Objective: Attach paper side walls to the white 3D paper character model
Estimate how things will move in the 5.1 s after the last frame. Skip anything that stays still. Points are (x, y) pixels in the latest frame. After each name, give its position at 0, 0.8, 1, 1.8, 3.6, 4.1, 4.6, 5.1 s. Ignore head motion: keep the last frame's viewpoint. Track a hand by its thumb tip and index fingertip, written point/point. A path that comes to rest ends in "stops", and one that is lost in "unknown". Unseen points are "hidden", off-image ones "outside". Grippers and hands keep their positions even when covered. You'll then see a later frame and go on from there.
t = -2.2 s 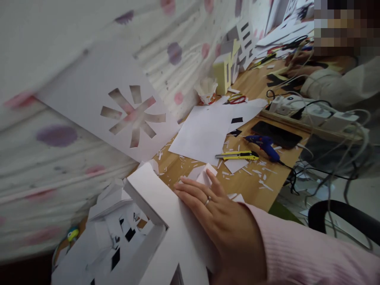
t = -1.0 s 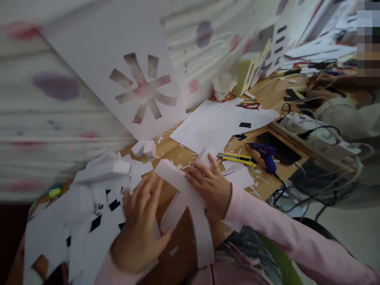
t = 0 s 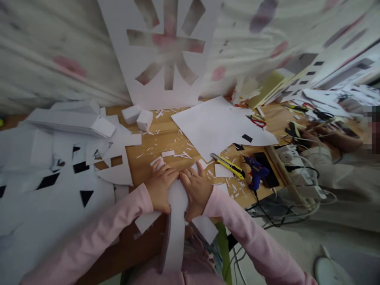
white 3D paper character model: (178, 192) (177, 196) (180, 191) (202, 188) (194, 173) (203, 192) (199, 189) (209, 228)
left hand: (170, 207)/(179, 183) (170, 212)/(179, 185) (175, 207)/(181, 177) (189, 208)/(192, 173) (166, 148)/(169, 136) (119, 211)/(162, 176) (181, 211)/(162, 180) (201, 266)/(177, 267)
right hand: (185, 221)/(177, 178) (181, 217)/(176, 180) (187, 216)/(177, 170) (251, 171)/(249, 158) (180, 191)/(221, 170) (184, 199)/(203, 180) (183, 208)/(206, 182) (191, 258)/(215, 192)

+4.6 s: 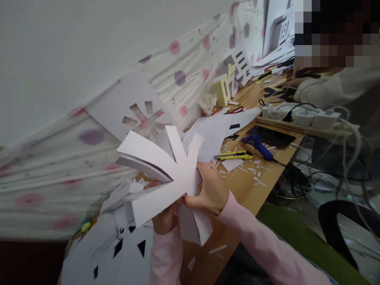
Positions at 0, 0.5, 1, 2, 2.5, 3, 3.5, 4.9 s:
white 3D paper character model: (184, 178) (187, 190) (188, 192) (194, 186) (195, 190) (197, 199) (200, 189) (196, 198)
left hand: (176, 195)/(157, 183) (187, 211)/(161, 205) unknown
right hand: (181, 195)/(189, 172) (191, 219)/(190, 172) (193, 220)/(192, 177) (194, 201)/(201, 185) (198, 202)/(207, 196) (196, 213)/(210, 206) (197, 206)/(211, 185) (179, 192)/(180, 188)

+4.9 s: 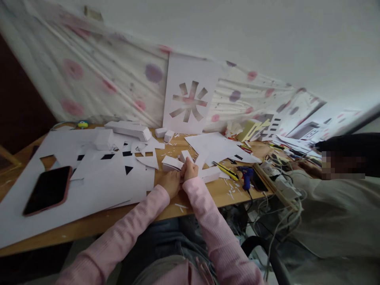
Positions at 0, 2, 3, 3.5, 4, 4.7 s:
white 3D paper character model: (189, 171) (189, 173) (192, 172) stops

